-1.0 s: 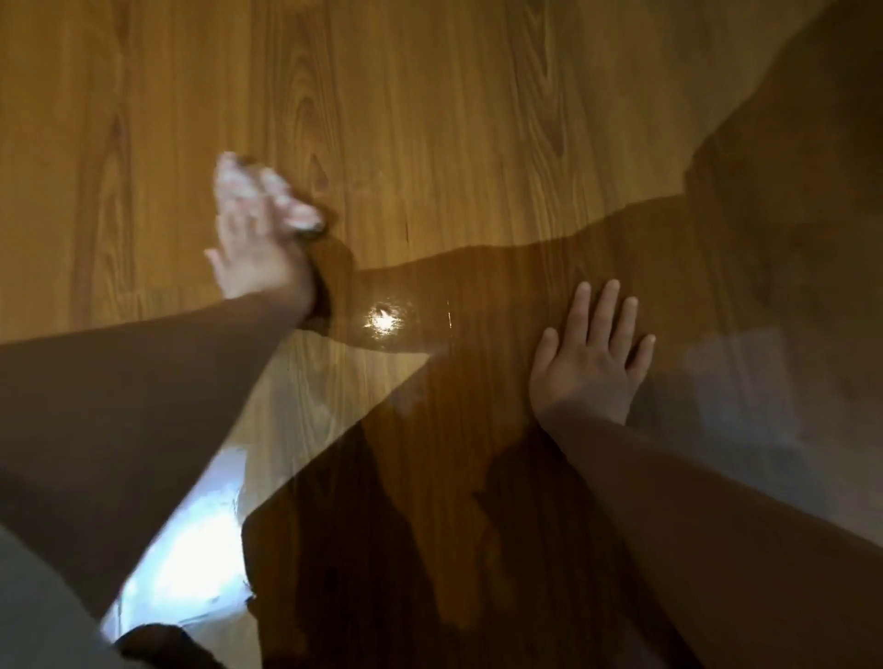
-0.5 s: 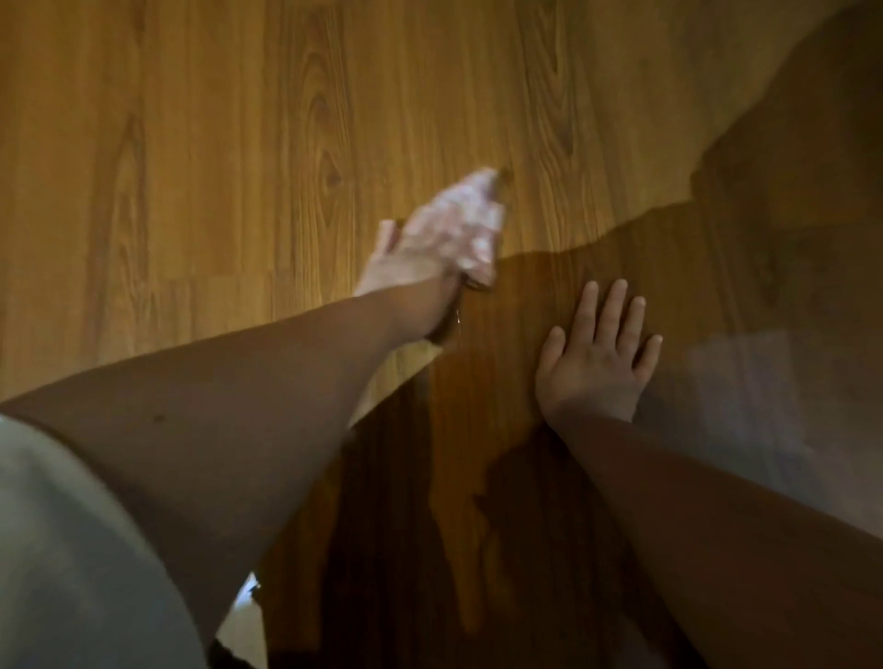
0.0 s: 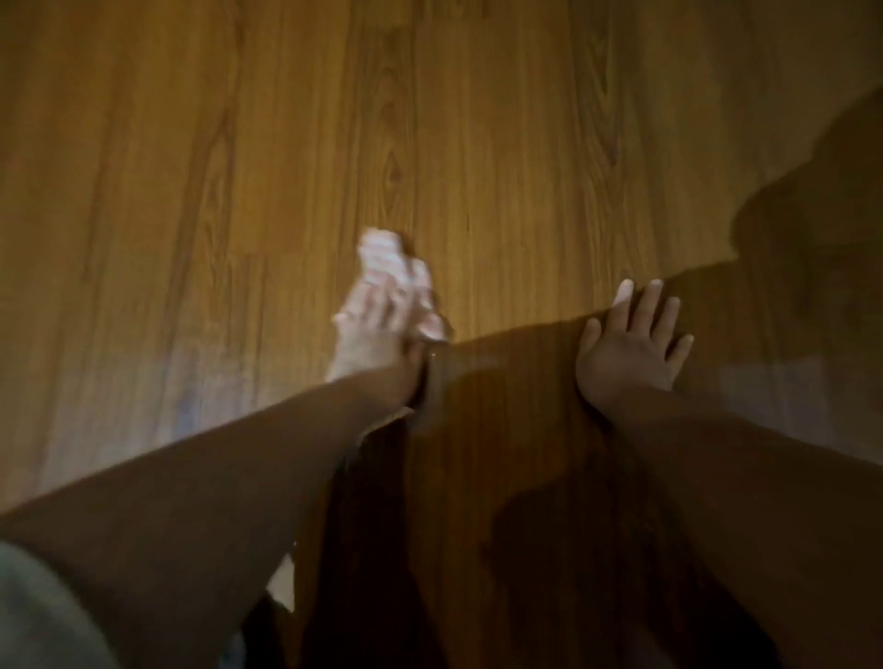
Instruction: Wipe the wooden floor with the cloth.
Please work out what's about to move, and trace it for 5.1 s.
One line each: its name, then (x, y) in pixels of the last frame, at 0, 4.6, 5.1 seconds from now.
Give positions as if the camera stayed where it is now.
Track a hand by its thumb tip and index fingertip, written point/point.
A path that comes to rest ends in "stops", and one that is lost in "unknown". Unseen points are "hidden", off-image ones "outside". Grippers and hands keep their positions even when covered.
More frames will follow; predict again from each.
pale pink cloth: (396, 279) (152, 254) (380, 236)
left hand: (408, 333)/(396, 278) (191, 293)/(165, 253) (380, 263)/(403, 241)
right hand: (593, 321)/(629, 283) (384, 306)/(389, 262) (404, 314)/(436, 266)

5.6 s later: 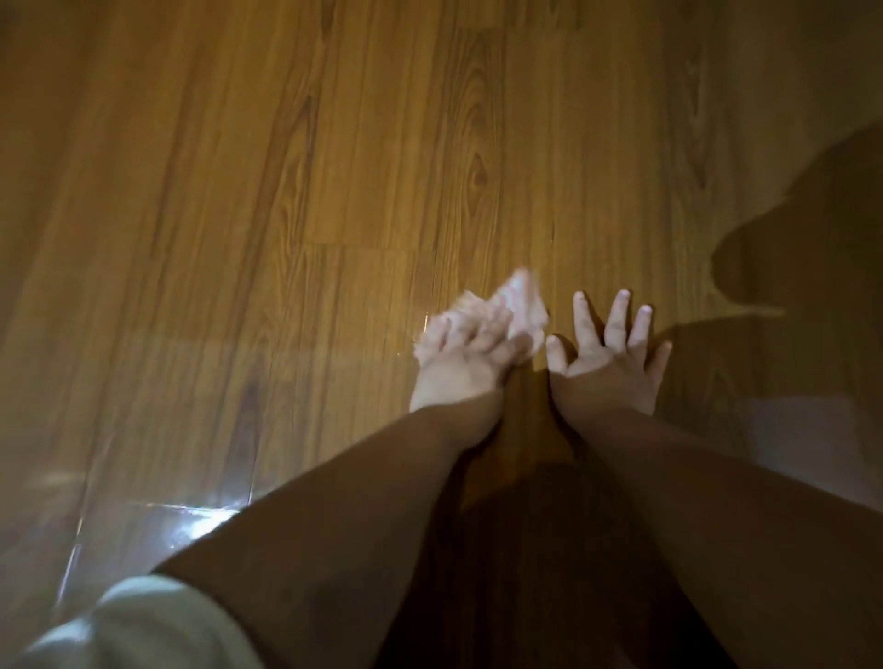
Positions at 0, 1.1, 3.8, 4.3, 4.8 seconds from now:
pale pink cloth: (497, 314) (724, 507) hidden hidden (500, 108)
left hand: (501, 361)/(513, 322) (548, 438)/(567, 446) (450, 247)/(427, 139) (447, 249)/(424, 141) (448, 246)/(407, 139)
right hand: (552, 338)/(579, 295) (745, 484)/(748, 480) unknown

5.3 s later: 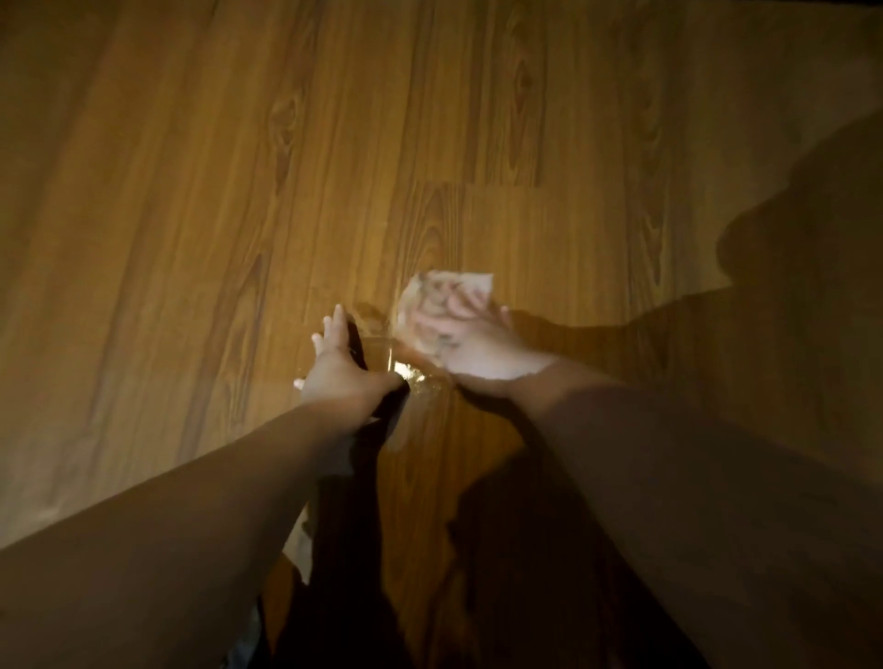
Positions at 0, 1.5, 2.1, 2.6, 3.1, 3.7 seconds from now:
pale pink cloth: (436, 309) (393, 223) (414, 182) (400, 173) (429, 249) (625, 393)
left hand: (402, 378)/(338, 305) (410, 268)/(418, 218) (443, 217)/(453, 181) (461, 211)/(482, 184) (447, 295)/(458, 250) (620, 359)/(627, 362)
right hand: (428, 340)/(412, 312) (518, 285)/(537, 237) (514, 279)/(537, 240) (522, 277)/(538, 236) (556, 324)/(567, 280) (653, 372)/(602, 375)

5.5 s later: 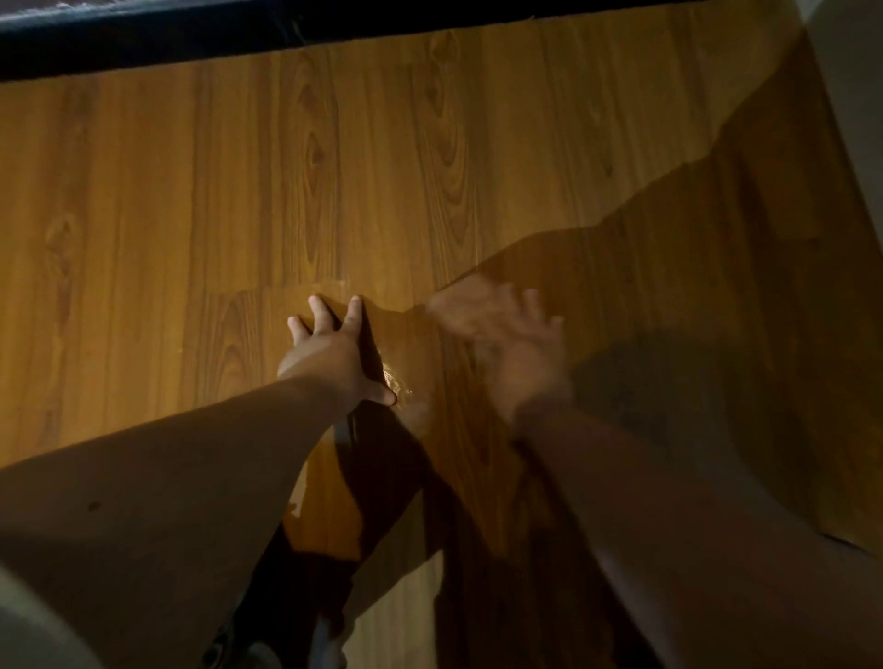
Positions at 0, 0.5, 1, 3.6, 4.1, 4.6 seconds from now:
pale pink cloth: (480, 312) (431, 302) (383, 292) (628, 349) (514, 411) (802, 429)
left hand: (390, 400)/(354, 291) (389, 401)/(350, 289) (392, 398)/(333, 294) (447, 394)/(444, 328) (445, 391)/(434, 327) (502, 359)/(502, 300)

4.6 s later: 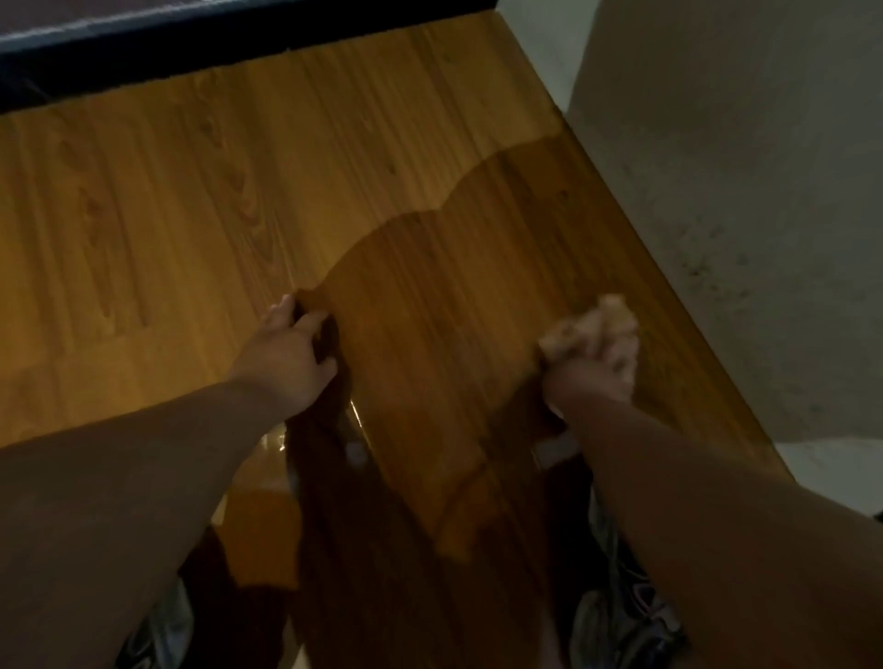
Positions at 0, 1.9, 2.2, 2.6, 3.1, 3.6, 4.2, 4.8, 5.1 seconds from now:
pale pink cloth: (593, 338) hidden (476, 176) (320, 242) (452, 153) (563, 141) (560, 155) (545, 211) (423, 252)
left hand: (335, 354)/(322, 301) (346, 273)/(293, 227) (337, 278)/(271, 228) (323, 304)/(281, 226) (320, 301)/(279, 219) (316, 305)/(280, 214) (317, 305)/(279, 211) (321, 303)/(309, 248) (343, 320)/(350, 292)

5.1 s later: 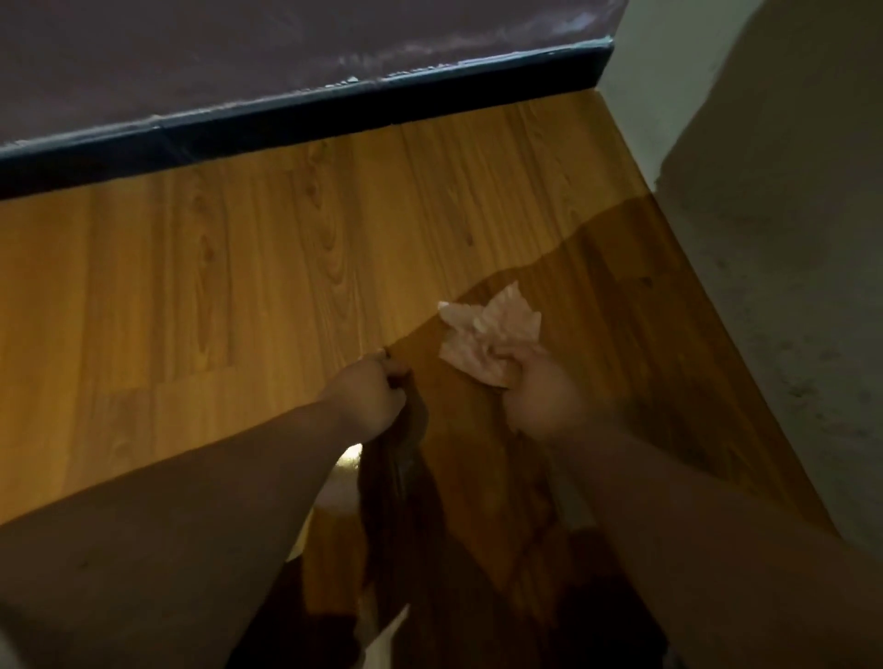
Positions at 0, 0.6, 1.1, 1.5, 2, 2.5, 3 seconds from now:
pale pink cloth: (488, 332) (411, 371) (567, 312) (562, 307) (635, 267) (592, 192) (594, 197)
left hand: (401, 390)/(412, 360) (388, 350)/(388, 337) (415, 315)/(429, 320) (402, 329)/(408, 333) (405, 330)/(404, 319) (413, 289)/(381, 247) (376, 281)/(330, 235)
right hand: (503, 382)/(490, 349) (455, 365)/(451, 373) (572, 287)/(583, 277) (557, 326)/(557, 305) (610, 289)/(630, 259) (580, 210)/(598, 178) (584, 228)/(597, 207)

